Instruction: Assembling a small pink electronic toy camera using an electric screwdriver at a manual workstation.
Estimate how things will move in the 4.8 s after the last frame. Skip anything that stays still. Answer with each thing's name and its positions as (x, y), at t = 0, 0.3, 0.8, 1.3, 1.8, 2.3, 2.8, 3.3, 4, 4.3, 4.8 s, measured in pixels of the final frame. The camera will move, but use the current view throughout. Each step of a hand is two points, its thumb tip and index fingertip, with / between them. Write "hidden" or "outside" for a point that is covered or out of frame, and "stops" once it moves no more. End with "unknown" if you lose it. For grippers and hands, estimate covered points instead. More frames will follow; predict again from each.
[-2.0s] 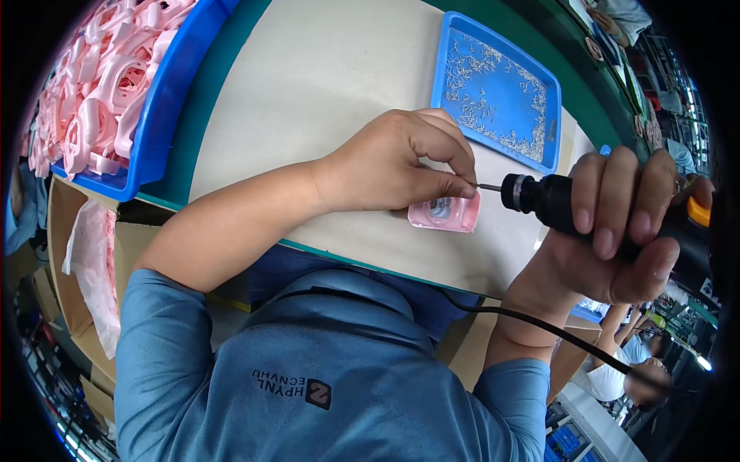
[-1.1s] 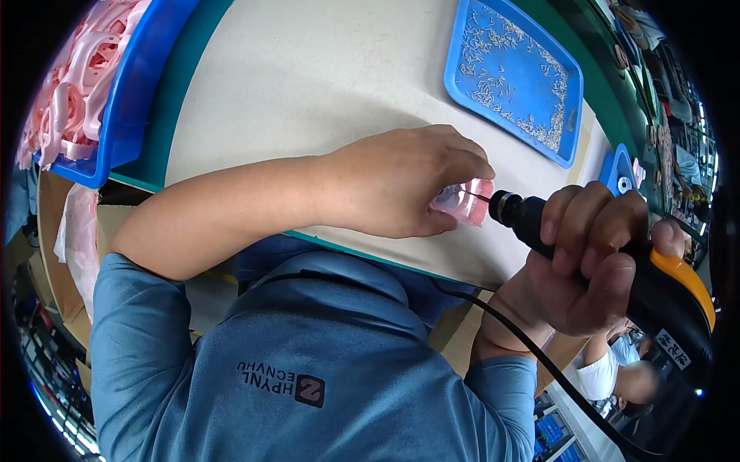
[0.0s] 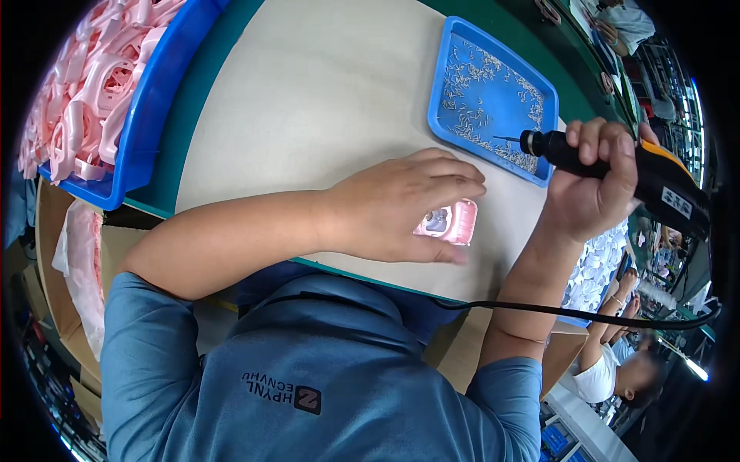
black and orange electric screwdriver: (619, 167) (623, 220) (622, 250) (607, 277) (615, 275) (616, 278) (588, 293) (565, 285) (548, 306) (619, 267) (619, 267)
pink toy camera shell with lens: (449, 221) (445, 223) (445, 223) (445, 223) (445, 223) (445, 223) (452, 228) (452, 231) (451, 230) (458, 221) (595, 108)
left hand: (447, 245)/(481, 190) (456, 178)/(475, 159) (453, 200)/(456, 190) (456, 223)/(469, 202) (456, 218)/(464, 207) (459, 225)/(467, 216) (438, 244)/(479, 201) (439, 245)/(479, 215) (432, 244)/(476, 215) (446, 232)/(475, 188) (439, 235)/(458, 199)
right hand: (624, 145)/(638, 116) (678, 235)/(696, 193) (665, 301)/(699, 248) (643, 316)/(680, 263) (656, 315)/(686, 276) (658, 320)/(687, 283) (616, 323)/(663, 260) (572, 318)/(618, 251) (527, 327)/(587, 287) (616, 335)/(634, 237) (600, 119)/(593, 111)

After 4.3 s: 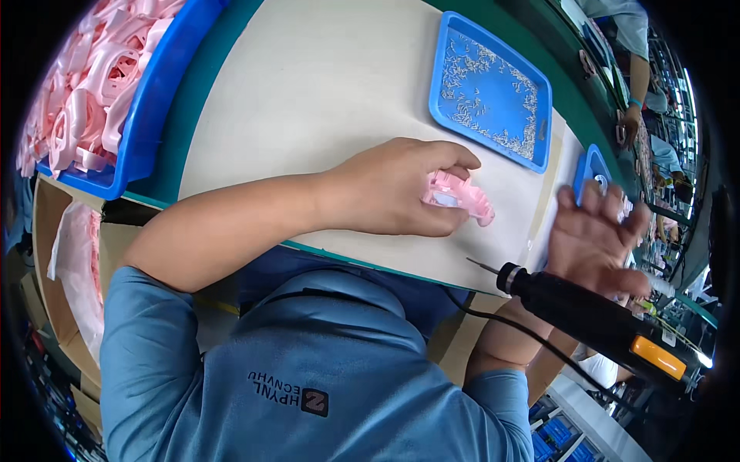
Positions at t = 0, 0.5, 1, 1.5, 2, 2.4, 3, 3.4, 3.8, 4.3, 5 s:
black and orange electric screwdriver: (595, 321) (595, 321) (595, 321) (595, 321) (595, 321) (595, 321) (595, 321) (595, 321) (595, 321) (618, 280) (612, 120)
pink toy camera shell with lens: (459, 198) (583, 92) (618, 135) (618, 135) (618, 135) (618, 135) (618, 135) (618, 135) (618, 135) (618, 135) hidden
pink toy camera shell: hidden hidden hidden hidden hidden (295, 6) (374, 158) (390, 208) (415, 207) (437, 202) (436, 199)
white plastic lens piece: hidden hidden hidden hidden hidden (497, 222) (446, 241) (435, 219) (434, 223) (421, 201) (432, 201)
left hand: (446, 215)/(471, 172) (439, 219)/(456, 185) (428, 225)/(444, 206) (440, 224)/(444, 205) outside outside (347, 192)/(377, 127) (380, 260)/(410, 160) (403, 256)/(426, 166) (415, 219)/(444, 172) (444, 156)/(444, 144)
right hand: (621, 302)/(629, 204) (589, 105)/(583, 99) (620, 159)/(622, 153) (605, 184)/(600, 174) (578, 180)/(587, 160) (490, 236)/(497, 204) (442, 262)/(449, 226) (436, 242)/(444, 192) (417, 250)/(438, 208) (595, 291)/(631, 222) (597, 103)/(612, 81)

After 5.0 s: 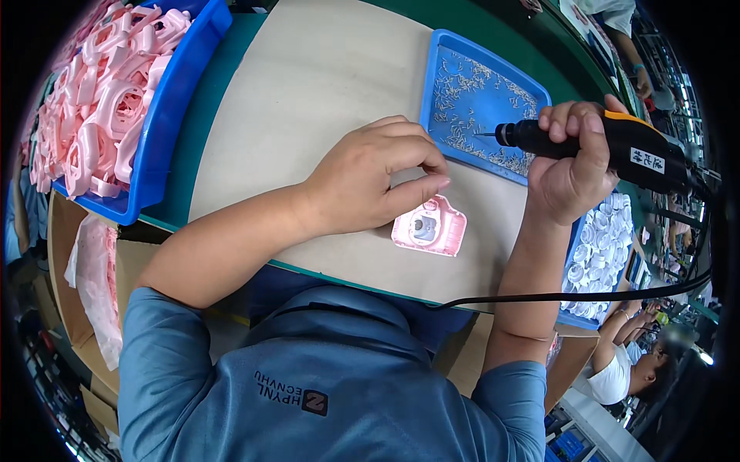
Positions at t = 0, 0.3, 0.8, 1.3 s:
black and orange electric screwdriver: (599, 144) (623, 170) (631, 178) (624, 189)
left hand: (436, 184)/(436, 172) (471, 138)/(479, 120) (467, 139)/(464, 131) (473, 161)/(468, 148)
right hand: (591, 120)/(607, 93) (636, 154)/(649, 117) (653, 170)/(662, 125) (654, 182)/(663, 131)

